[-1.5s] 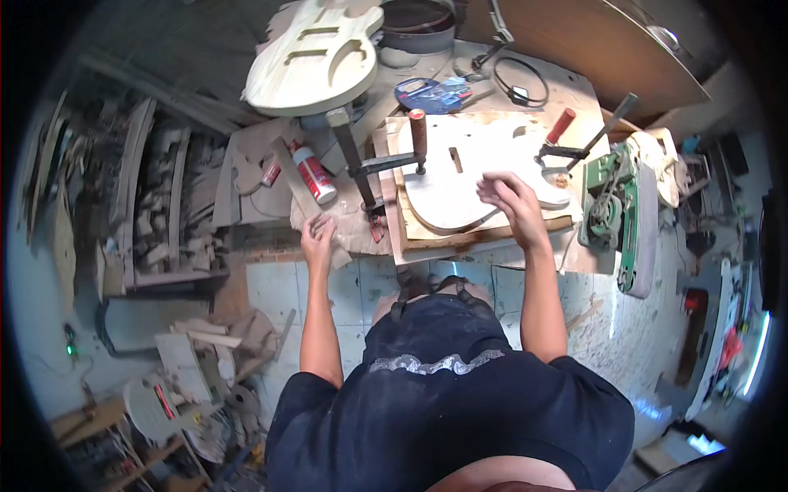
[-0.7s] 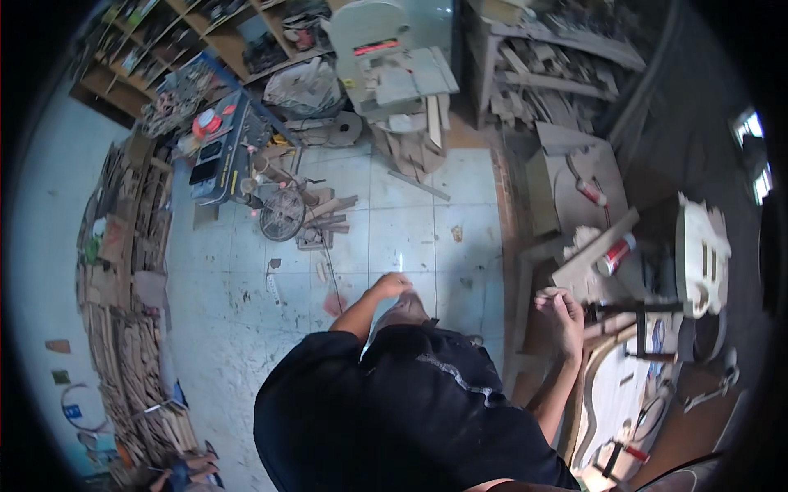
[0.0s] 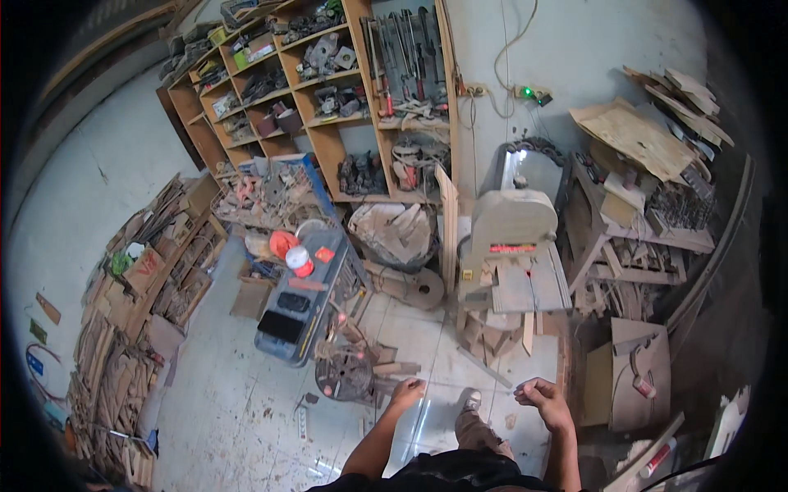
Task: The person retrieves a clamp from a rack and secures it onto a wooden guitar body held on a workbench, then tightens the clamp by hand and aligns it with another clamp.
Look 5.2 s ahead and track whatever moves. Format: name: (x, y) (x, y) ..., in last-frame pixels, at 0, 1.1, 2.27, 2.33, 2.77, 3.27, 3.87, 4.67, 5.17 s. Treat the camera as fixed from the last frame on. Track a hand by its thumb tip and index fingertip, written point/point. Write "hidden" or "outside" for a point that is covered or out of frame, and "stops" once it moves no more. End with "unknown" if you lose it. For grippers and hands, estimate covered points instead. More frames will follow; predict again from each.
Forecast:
steel F-clamp with worn reddish-brown handle: (408, 61) (408, 61) (416, 41) (414, 39) (400, 20) (416, 74) (624, 188) outside outside
left hand: (423, 382)/(422, 385) (424, 129)/(427, 133) (424, 35)/(421, 40) (422, 33)/(420, 37) (400, 3)/(401, 9) (377, 60)/(384, 55) (553, 136)/(573, 134) outside outside
right hand: (525, 385)/(519, 391) (529, 339)/(526, 349) (525, 336)/(523, 344) (525, 336)/(522, 344) (523, 347)/(521, 354) (517, 411)/(516, 418) (509, 376)/(508, 384) outside outside

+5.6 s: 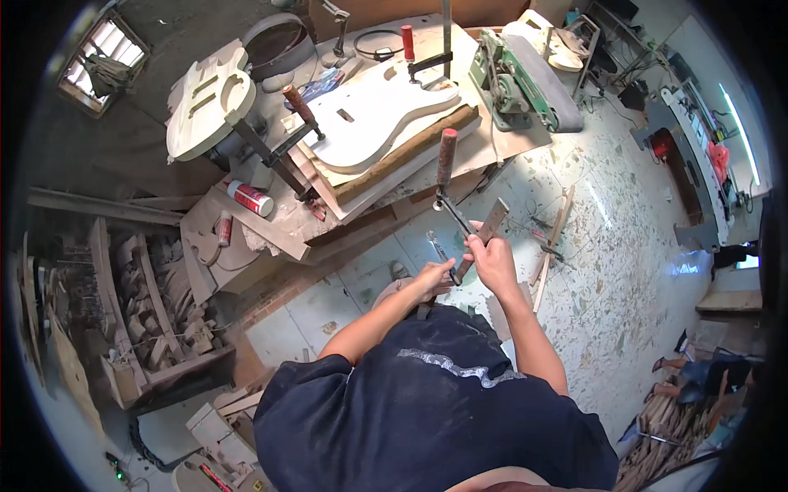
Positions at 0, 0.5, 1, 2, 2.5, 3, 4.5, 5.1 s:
steel F-clamp with worn reddish-brown handle: (463, 225) (460, 174) (440, 149) (416, 139) (411, 144) (416, 133) stops
left hand: (451, 258)/(448, 266) (451, 216)/(455, 212) (445, 192)/(442, 191) (422, 174)/(428, 171) stops
right hand: (472, 236)/(468, 228) (465, 177)/(463, 170) (449, 152)/(445, 140) (431, 146)/(442, 143) (427, 90)/(415, 78) (393, 83)/(380, 75) (389, 75)/(385, 65) (395, 66)/(390, 61)

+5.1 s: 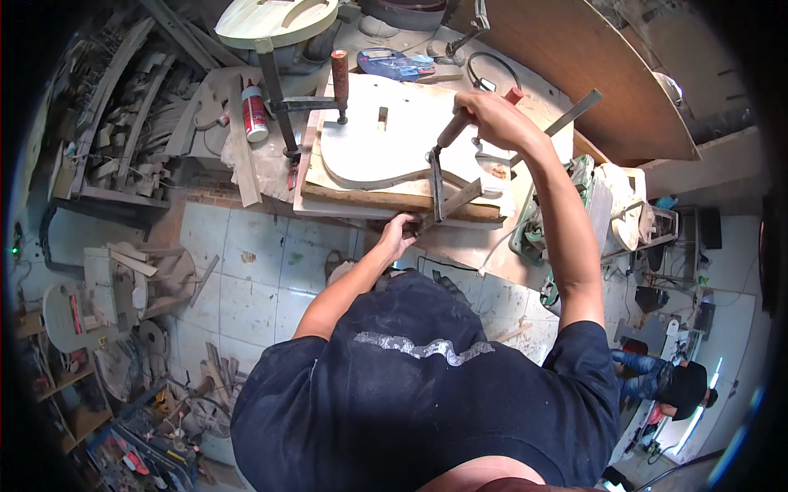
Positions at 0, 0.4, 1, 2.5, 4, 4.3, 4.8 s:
left hand: (409, 216)/(417, 216) (409, 217)/(417, 218) (404, 221)/(414, 223) (437, 203)/(421, 217) (455, 153)/(441, 151) (468, 146)/(449, 152) (457, 171)/(447, 155)
right hand: (470, 118)/(471, 109) (451, 184)/(462, 188) (434, 201)/(442, 214) (449, 166)/(444, 150) (430, 234)/(440, 224) stops

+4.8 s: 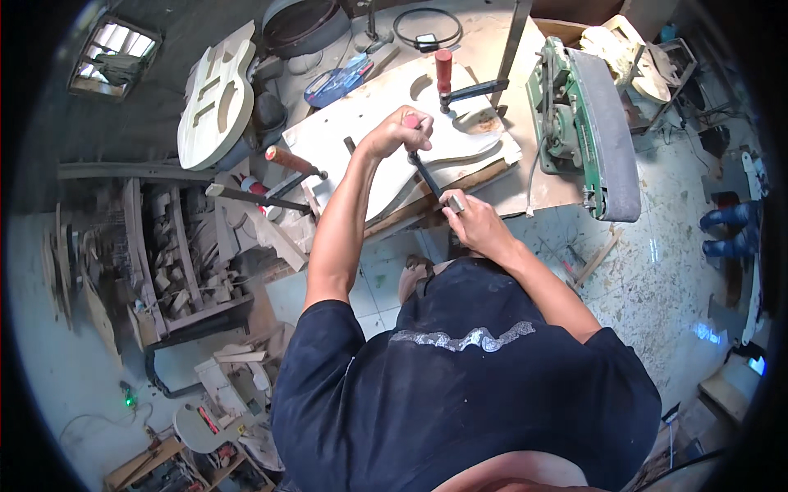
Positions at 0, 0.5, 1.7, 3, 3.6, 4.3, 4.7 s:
left hand: (427, 147)/(411, 138) (439, 135)/(417, 140) (437, 141)/(416, 144) (431, 154)/(413, 146) (436, 148)/(418, 147) (432, 153)/(416, 147) (423, 123)/(416, 142)

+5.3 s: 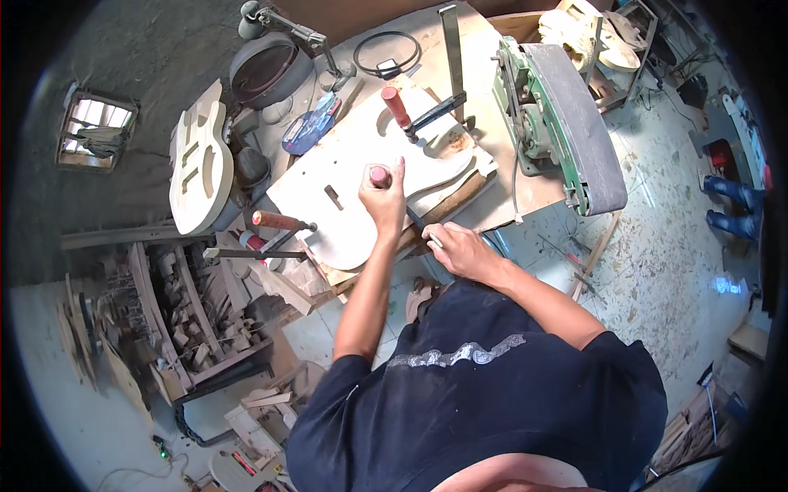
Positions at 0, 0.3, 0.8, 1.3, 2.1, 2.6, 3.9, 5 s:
left hand: (396, 159)/(391, 178) (405, 181)/(389, 187) (391, 158)/(391, 179) (407, 168)/(397, 179) (376, 367)/(364, 360) (349, 413)/(346, 410) (411, 445)/(413, 444) (352, 479)/(356, 476)
right hand: (436, 248)/(430, 232) (438, 253)/(431, 236) (438, 253)/(432, 237) (438, 250)/(430, 231) (470, 270)/(473, 258) (436, 303)/(438, 298) outside outside

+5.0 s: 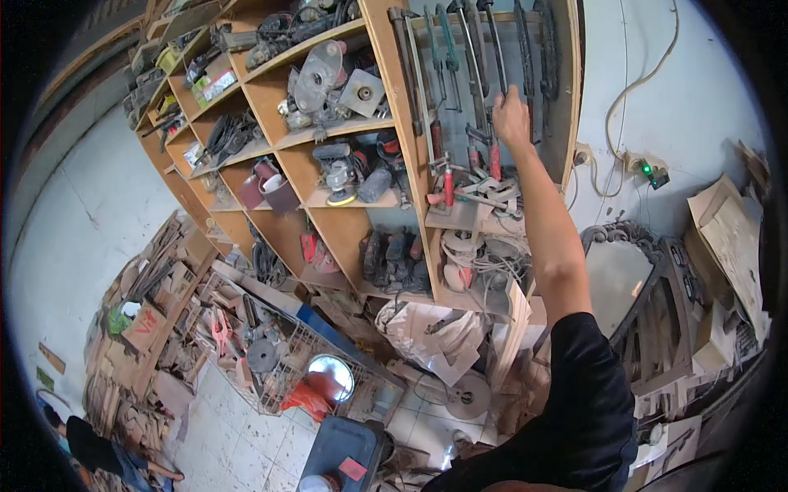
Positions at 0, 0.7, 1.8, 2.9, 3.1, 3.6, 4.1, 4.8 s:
black F-clamp with bright red handle: (500, 86) (605, 301) hidden hidden hidden hidden hidden hidden
left hand: (410, 456)/(408, 456) (415, 482)/(414, 481) unknown
right hand: (501, 92)/(510, 95) (619, 226)/(613, 221) unknown

